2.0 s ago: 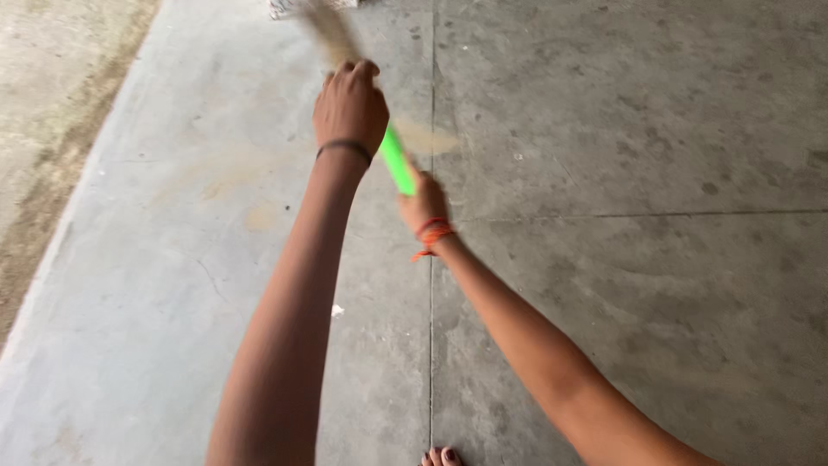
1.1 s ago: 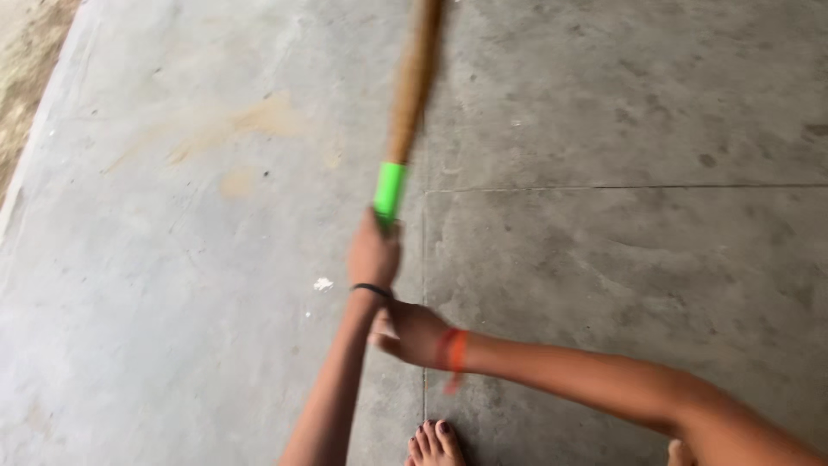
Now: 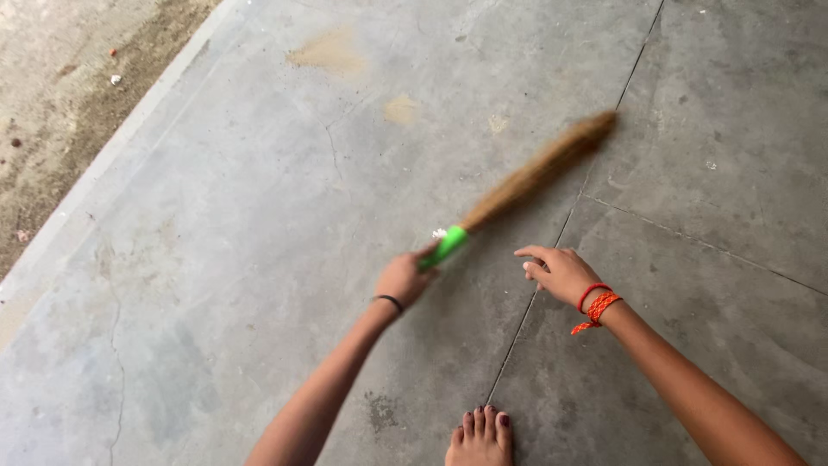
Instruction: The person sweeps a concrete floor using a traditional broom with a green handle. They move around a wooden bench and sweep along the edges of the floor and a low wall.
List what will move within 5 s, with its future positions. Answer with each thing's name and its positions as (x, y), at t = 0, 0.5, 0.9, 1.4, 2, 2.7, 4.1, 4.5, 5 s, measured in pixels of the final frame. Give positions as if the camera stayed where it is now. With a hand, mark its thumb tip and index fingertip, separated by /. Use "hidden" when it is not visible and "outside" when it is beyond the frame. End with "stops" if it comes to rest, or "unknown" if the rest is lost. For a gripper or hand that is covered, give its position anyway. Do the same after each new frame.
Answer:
grass broom with green handle: (489, 210) (410, 218) (243, 190) (501, 204) (278, 52) outside (241, 187) (101, 257) (200, 166)
left hand: (435, 269)/(437, 238) (374, 291)/(361, 263) (242, 237)/(231, 231) (442, 250)/(450, 222) (271, 91)/(279, 100) outside (245, 257)/(227, 246) (157, 298)/(164, 303) (234, 182)/(261, 179)
right hand: (530, 264)/(520, 253) (501, 294)/(492, 282) (518, 297)/(504, 283) (494, 263)/(477, 264) (410, 29)/(404, 25) outside/(298, 10) (492, 80)/(491, 76) (479, 81)/(476, 74) (445, 91)/(448, 82)

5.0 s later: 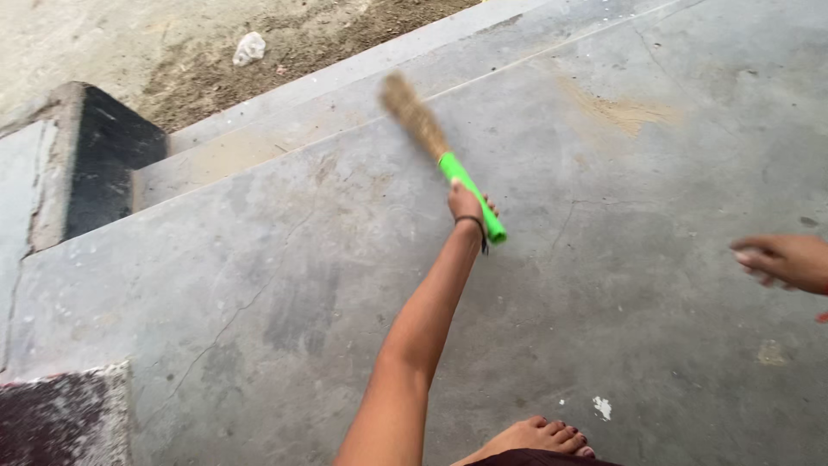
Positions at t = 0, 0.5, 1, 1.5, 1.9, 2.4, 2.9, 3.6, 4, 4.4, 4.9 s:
grass broom with green handle: (439, 149) (417, 181) (475, 118) (498, 179) (508, 186) (507, 110) (554, 157) (510, 158) (507, 139) (440, 81) (714, 166)
left hand: (453, 181)/(474, 191) (406, 243)/(409, 234) (444, 224)/(444, 208) (394, 220)/(393, 205) (450, 216)/(453, 204) (517, 174)/(507, 169) (476, 210)/(498, 179) (441, 208)/(452, 185) (431, 205)/(438, 182) (421, 157)/(413, 130) (599, 198)/(625, 181)
right hand: (729, 258)/(739, 246) (488, 247)/(484, 215) (516, 179)/(495, 151) (567, 234)/(540, 205) (585, 237)/(558, 213) (524, 226)/(537, 194) (709, 305)/(698, 287) (642, 264)/(654, 231) (643, 270)/(651, 238) (643, 265)/(650, 233) (644, 275)/(643, 250)

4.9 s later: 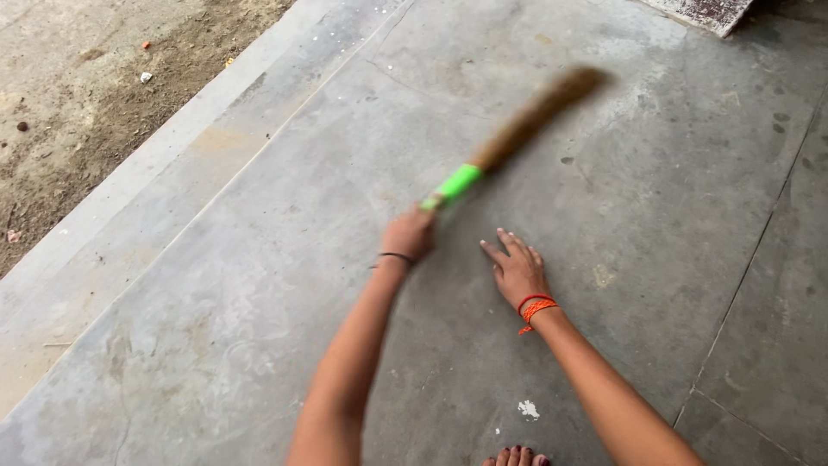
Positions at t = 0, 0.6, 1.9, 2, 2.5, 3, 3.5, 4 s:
grass broom with green handle: (492, 155) (546, 176) outside outside (664, 126) (671, 93) (564, 62) (526, 53)
left hand: (427, 223)/(438, 197) (462, 249)/(484, 221) (806, 175)/(790, 160) (814, 218)/(807, 198) (600, 194)/(604, 157) (619, 174)/(623, 136) (512, 128)/(526, 97) (488, 126)/(491, 97)
right hand: (498, 266)/(485, 245) (501, 265)/(492, 240) outside outside (818, 112)/(797, 116) outside outside (684, 99)/(679, 93)

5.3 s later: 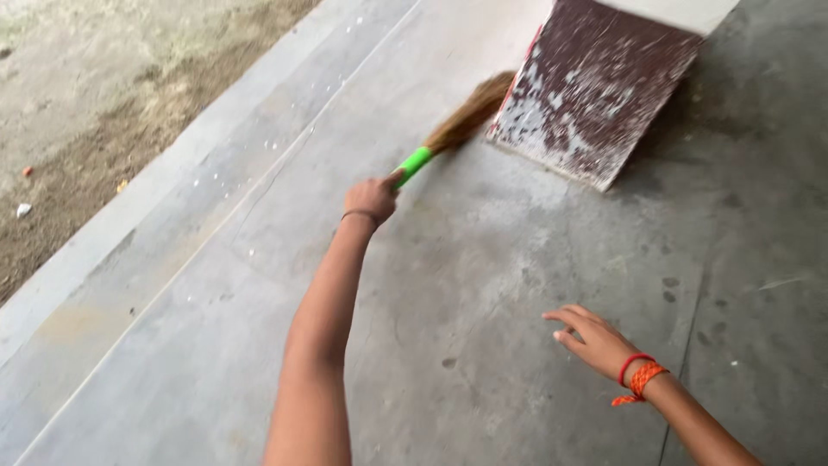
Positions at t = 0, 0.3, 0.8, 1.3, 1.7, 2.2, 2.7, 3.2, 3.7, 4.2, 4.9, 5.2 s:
grass broom with green handle: (437, 142) (275, 135) (222, 244) (547, 271) (726, 269) outside (760, 234) (700, 358) (805, 311) outside outside outside
left hand: (396, 190)/(404, 171) (289, 168)/(280, 162) (241, 313)/(221, 297) (631, 443)/(620, 385) (551, 359)/(558, 318) (583, 199)/(615, 169) (687, 261)/(707, 253) (659, 297)/(655, 295) (594, 207)/(581, 207) (612, 185)/(597, 189) (631, 212)/(620, 212) (642, 226)/(630, 226)
right hand: (560, 332)/(550, 318) (592, 315)/(581, 302) (539, 328)/(532, 306) (587, 337)/(602, 329) (788, 311)/(824, 323) outside (814, 285)/(806, 252) (774, 418)/(766, 380) outside outside outside outside

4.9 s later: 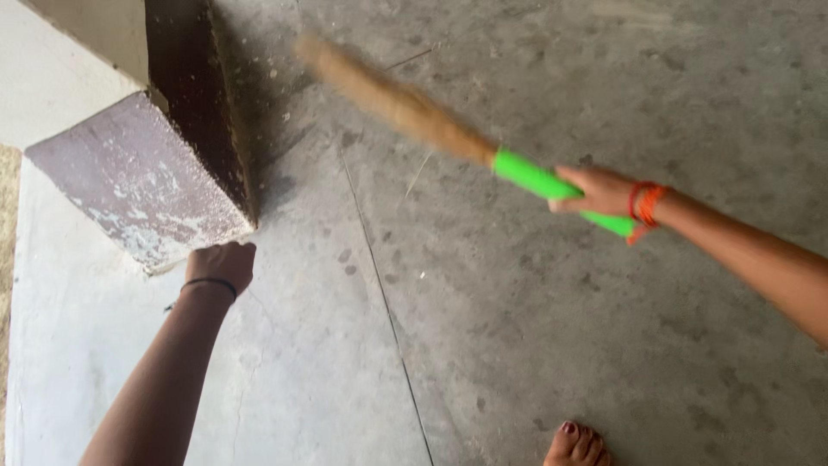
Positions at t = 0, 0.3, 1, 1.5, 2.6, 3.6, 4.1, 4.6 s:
grass broom with green handle: (479, 151) (526, 175) (385, 83) (416, 102) outside (457, 94) (525, 12) (759, 97)
left hand: (242, 259)/(246, 259) (262, 258)/(266, 259) (396, 152)/(383, 153) (397, 149)/(389, 128) (328, 44)/(328, 41) (403, 138)/(399, 142) (480, 92)/(487, 81) (452, 134)/(463, 123)
right hand: (553, 205)/(556, 191) (598, 200)/(584, 170) (400, 215)/(409, 174) (500, 185)/(492, 181) (481, 109)/(482, 104) (509, 161)/(511, 157) (483, 81)/(508, 83) (670, 174)/(689, 171)

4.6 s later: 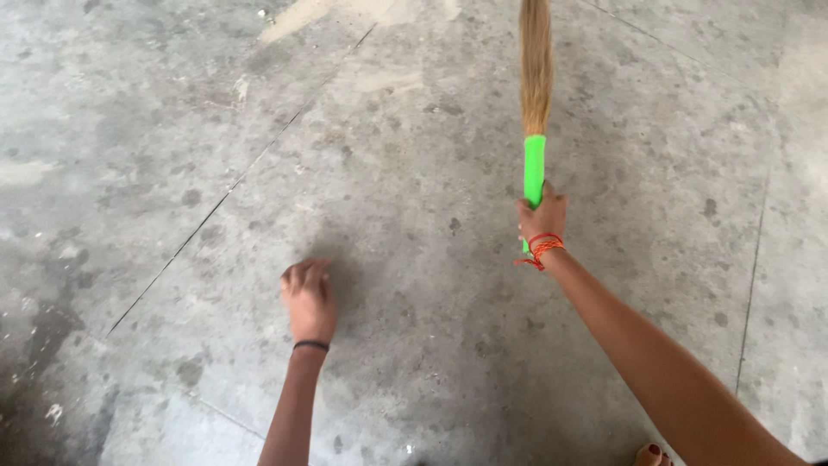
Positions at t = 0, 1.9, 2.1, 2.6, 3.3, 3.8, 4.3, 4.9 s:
grass broom with green handle: (534, 123) (494, 99) (390, 102) (516, 56) (409, 126) (311, 150) (213, 129) outside
left hand: (322, 280)/(326, 263) (318, 286)/(315, 272) (346, 260)/(341, 237) (390, 231)/(384, 211) (308, 285)/(297, 262) (182, 316)/(178, 301) (232, 259)/(196, 253) outside
right hand: (517, 202)/(524, 191) (520, 177)/(516, 155) (485, 154)/(474, 135) (512, 121)/(509, 130) (411, 208)/(419, 189) (350, 251)/(352, 210) (287, 222)/(274, 176) (121, 138)/(35, 115)

